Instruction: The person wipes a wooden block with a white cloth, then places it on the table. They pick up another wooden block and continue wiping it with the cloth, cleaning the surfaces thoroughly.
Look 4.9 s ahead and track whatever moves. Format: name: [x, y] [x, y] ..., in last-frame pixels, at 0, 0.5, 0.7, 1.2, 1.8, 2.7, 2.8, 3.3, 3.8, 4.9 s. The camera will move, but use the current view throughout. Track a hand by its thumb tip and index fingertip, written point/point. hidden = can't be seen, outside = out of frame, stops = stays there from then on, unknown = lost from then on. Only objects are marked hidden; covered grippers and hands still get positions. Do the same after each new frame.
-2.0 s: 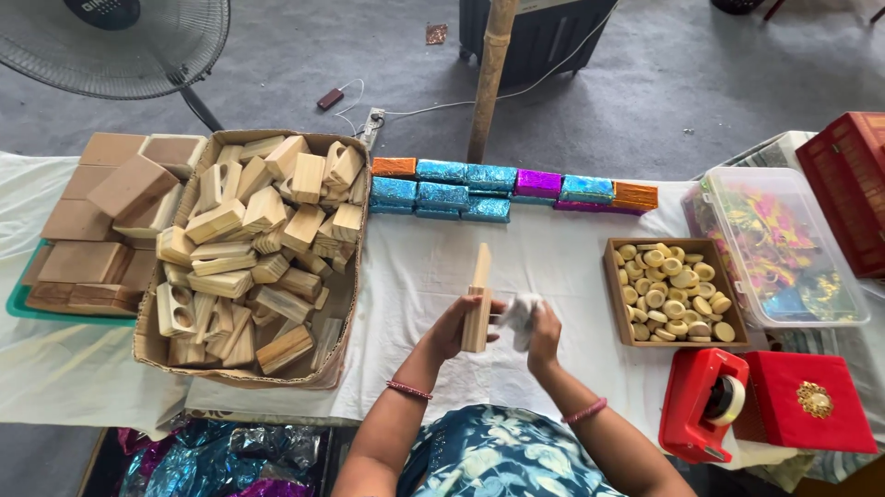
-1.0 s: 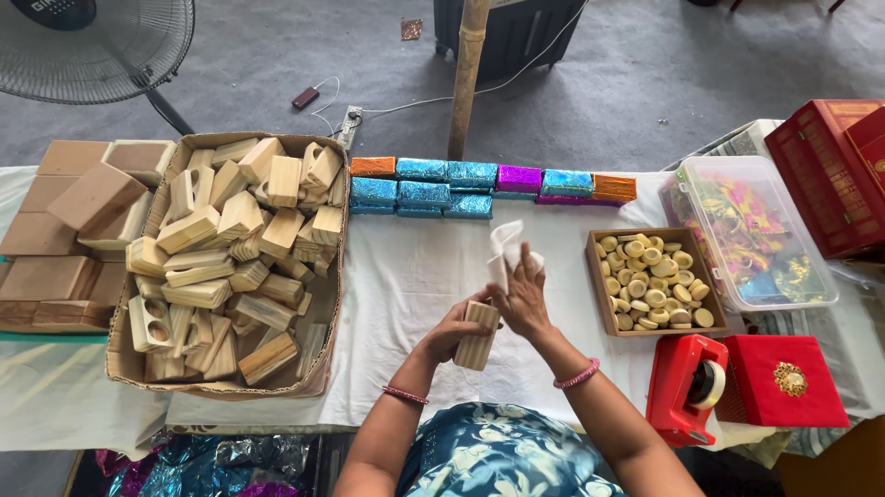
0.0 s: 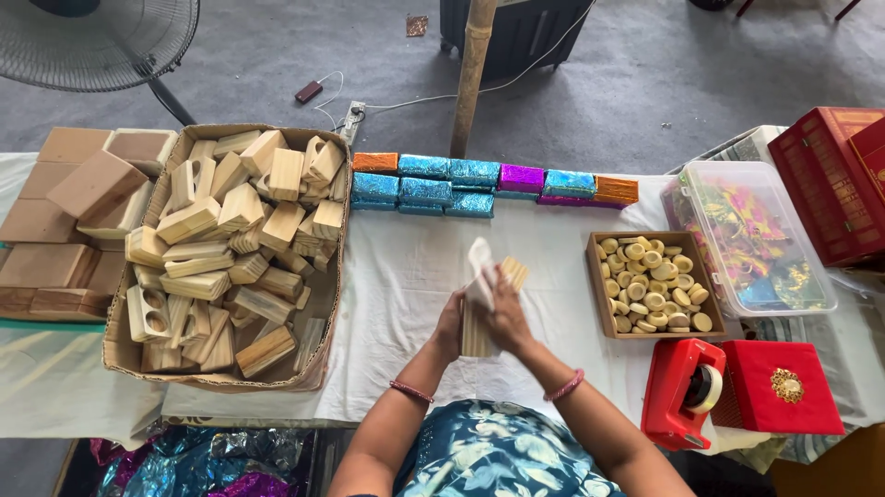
wooden block box with swivel lid: [480, 323] [472, 312] [483, 321] [477, 352] [474, 326] [476, 312] [478, 313] [475, 309] [470, 302] [477, 307]
white cloth: [481, 272] [511, 298] [508, 281] [474, 296] [483, 294] [479, 320] [486, 308] [468, 308] [473, 346] [497, 332]
left hand: [464, 287]/[491, 291] [447, 288]/[470, 280] [457, 291]/[470, 287] [455, 291]/[468, 290] [447, 278]/[491, 284] [439, 277]/[487, 286] [456, 280]/[493, 290] [448, 280]/[480, 281] [447, 275]/[480, 290] [472, 282]/[483, 279]
right hand: [475, 304]/[488, 268] [510, 286]/[496, 289] [496, 285]/[503, 281] [466, 321]/[462, 303] [484, 289]/[490, 270] [477, 329]/[481, 315] [480, 312]/[487, 298] [472, 324]/[468, 303] [476, 353]/[470, 340] [489, 320]/[482, 309]

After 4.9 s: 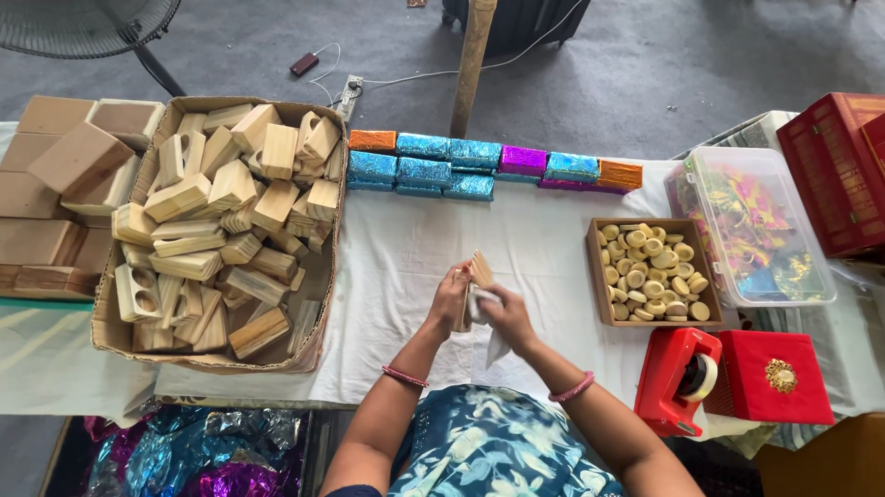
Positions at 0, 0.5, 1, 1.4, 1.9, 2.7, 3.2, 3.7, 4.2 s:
wooden block box with swivel lid: [469, 293] [471, 289] [480, 281] [483, 281] [475, 289] [476, 315] [473, 297] [474, 302] [456, 287]
white cloth: [488, 318] [508, 296] [536, 298] [536, 298] [536, 298] [488, 273] [480, 306] [479, 315] [464, 337]
left hand: [463, 268]/[474, 265] [444, 270]/[451, 269] [451, 280]/[454, 283] [450, 282]/[458, 285] [450, 284]/[456, 287] [461, 287]/[478, 296] [469, 288]/[476, 288] [474, 295]/[469, 300] [453, 284]/[454, 279]
right hand: [480, 306]/[473, 295] [501, 316]/[497, 297] [626, 275]/[622, 256] [643, 274]/[638, 268] [567, 339]/[560, 331] [494, 292]/[487, 273] [480, 323]/[477, 314] [479, 328]/[474, 317] [469, 335]/[462, 328]

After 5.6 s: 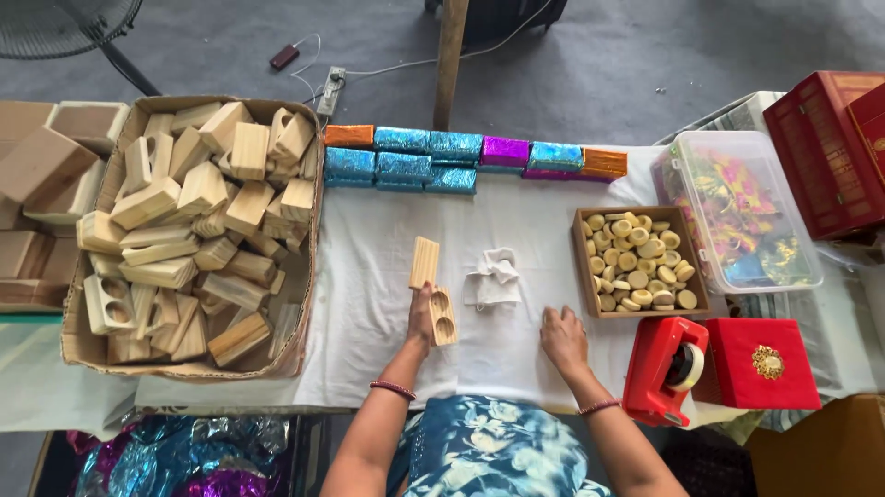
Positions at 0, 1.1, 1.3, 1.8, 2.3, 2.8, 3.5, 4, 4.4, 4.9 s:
wooden block box with swivel lid: [436, 301] [428, 283] stops
white cloth: [494, 279] [494, 279] [500, 280] [487, 257] [483, 269] [476, 265] [575, 313] [569, 348] [531, 320] [460, 267]
small round wooden cup: hidden [447, 270] [452, 272] [463, 276] [462, 272] [458, 272] [424, 299] [430, 291] hidden hidden
left hand: [425, 284]/[432, 281] [439, 257]/[447, 252] [444, 264]/[451, 259] [465, 260]/[471, 252] [469, 262]/[473, 257] [460, 260]/[463, 251] [434, 302]/[427, 293] [449, 325]/[434, 292] [476, 305]/[459, 278] [451, 251]/[464, 243]
right hand: [543, 329]/[546, 313] [467, 294]/[468, 257] [494, 296]/[488, 289] [477, 277]/[475, 268] [481, 276]/[480, 266] [479, 274]/[479, 264] [582, 323]/[565, 314] [570, 360]/[568, 343] [527, 334]/[535, 315] [474, 281]/[458, 262]

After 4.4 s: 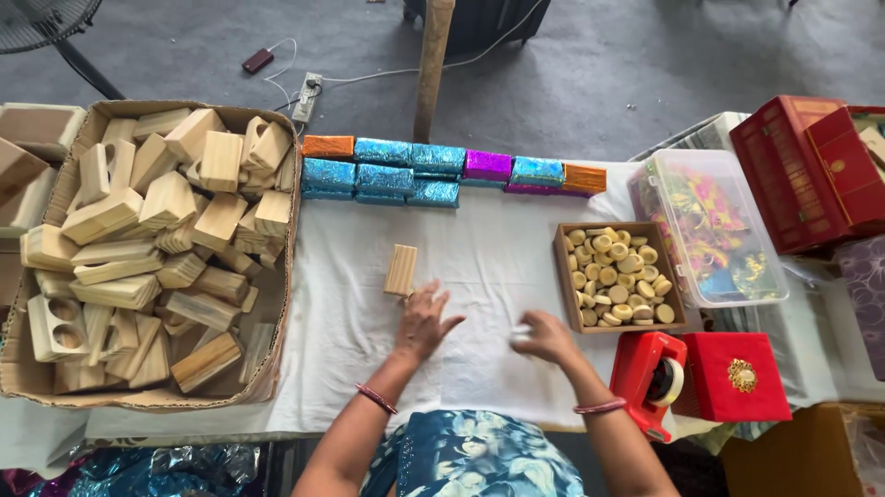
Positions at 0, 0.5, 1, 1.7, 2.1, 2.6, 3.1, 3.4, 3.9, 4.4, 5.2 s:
wooden block box with swivel lid: [405, 284] [405, 284] [405, 284] [405, 284] [405, 284] [416, 304] [430, 304] [430, 303] [431, 314] [453, 311] [479, 318]
white cloth: [521, 333] [454, 280] [465, 285] [479, 290] [492, 284] [527, 303] [514, 283] [527, 292] [527, 292] [505, 284] [474, 276]
small round wooden cup: hidden hidden hidden [449, 283] [443, 291] [431, 329] [432, 330] [432, 330] hidden hidden hidden
left hand: [463, 318]/[446, 290] [436, 263]/[449, 255] [447, 268]/[455, 259] [445, 276]/[447, 269] [457, 300]/[449, 277] [444, 332]/[418, 298] [436, 330]/[429, 273] [449, 335]/[398, 293] [428, 305]/[394, 296] [443, 331]/[433, 289] [455, 287]/[479, 289]
right hand: [514, 345]/[522, 326] [461, 294]/[445, 276] [464, 291]/[466, 267] [466, 294]/[463, 283] [493, 299]/[485, 280] [485, 311]/[490, 282] [504, 305]/[504, 290] [471, 307]/[476, 261] [450, 334]/[454, 313] [511, 297]/[502, 283] [473, 281]/[476, 264]

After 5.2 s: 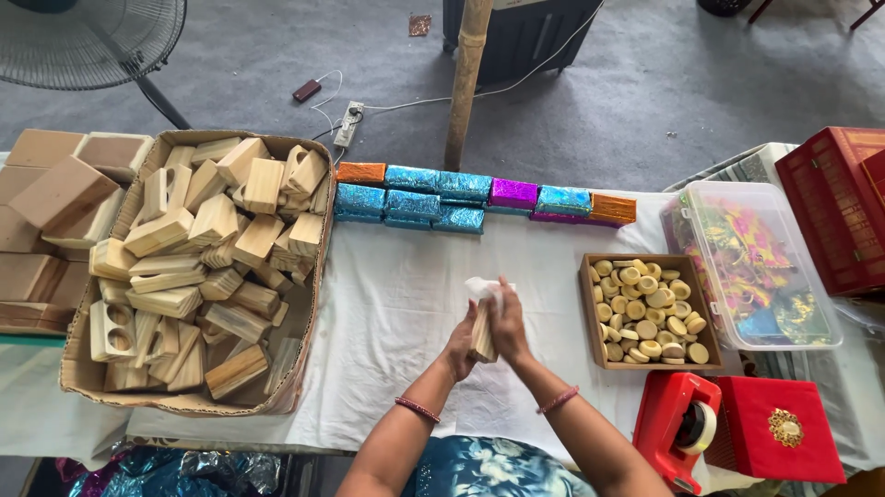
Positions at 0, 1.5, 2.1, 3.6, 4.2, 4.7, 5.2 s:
wooden block box with swivel lid: [483, 333] [471, 327] [467, 297] [475, 290] [461, 316] [463, 296] [463, 291]
white cloth: [484, 291] [486, 289] [484, 274] [495, 294] [469, 300] [466, 322] [459, 302]
left hand: [472, 302]/[496, 305] [463, 299]/[489, 297] [462, 270]/[479, 274] [470, 284]/[466, 272] [438, 285]/[475, 287] [432, 283]/[468, 286] [428, 283]/[473, 282]
right hand: [490, 297]/[494, 280] [472, 332]/[478, 288] [470, 312]/[475, 267] [498, 307]/[502, 279] [469, 328]/[463, 306] [464, 346]/[457, 333] [453, 325]/[455, 313]

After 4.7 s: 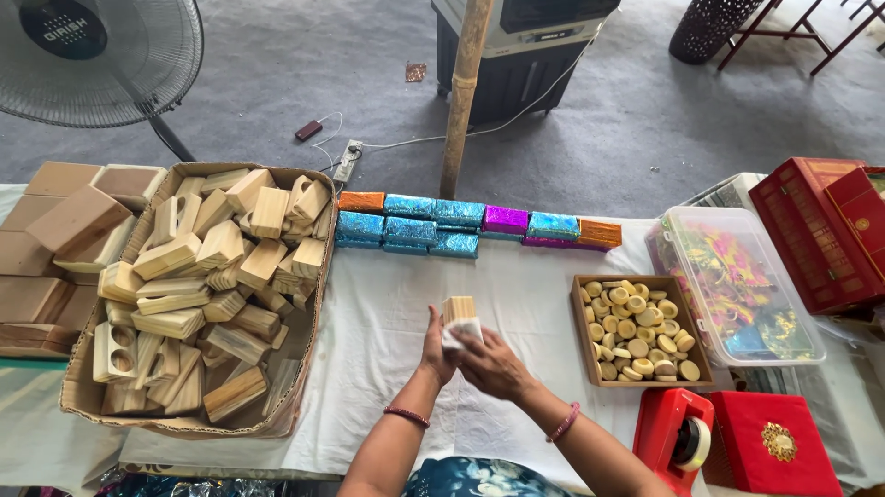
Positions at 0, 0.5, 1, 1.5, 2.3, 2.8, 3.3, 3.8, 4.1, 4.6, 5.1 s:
wooden block box with swivel lid: [459, 318] [459, 312] [476, 333] [477, 344] [488, 354] [472, 325] [481, 318] [482, 312] [466, 328] [497, 342] [474, 330]
white cloth: [463, 333] [456, 314] [483, 302] [496, 303] [486, 308] [499, 340] [490, 325] [480, 321] [520, 333] [540, 322] [509, 336]
left hand: [428, 305]/[464, 308] [424, 305]/[469, 304] [481, 328]/[483, 309] [477, 323]/[481, 312] [497, 336]/[469, 294] [459, 313]/[442, 310] [462, 314]/[471, 307] [457, 311]/[470, 306] [467, 326]/[458, 318] [493, 342]/[492, 327] [465, 326]/[465, 316]
right hand: [461, 367]/[453, 354] [449, 346]/[451, 334] [500, 303]/[484, 292] [497, 317]/[499, 299] [491, 310]/[483, 302] [495, 332]/[497, 320] [469, 356]/[471, 324] [468, 351]/[467, 323] [508, 357]/[508, 336] [508, 326]/[516, 306] [475, 360]/[475, 353]

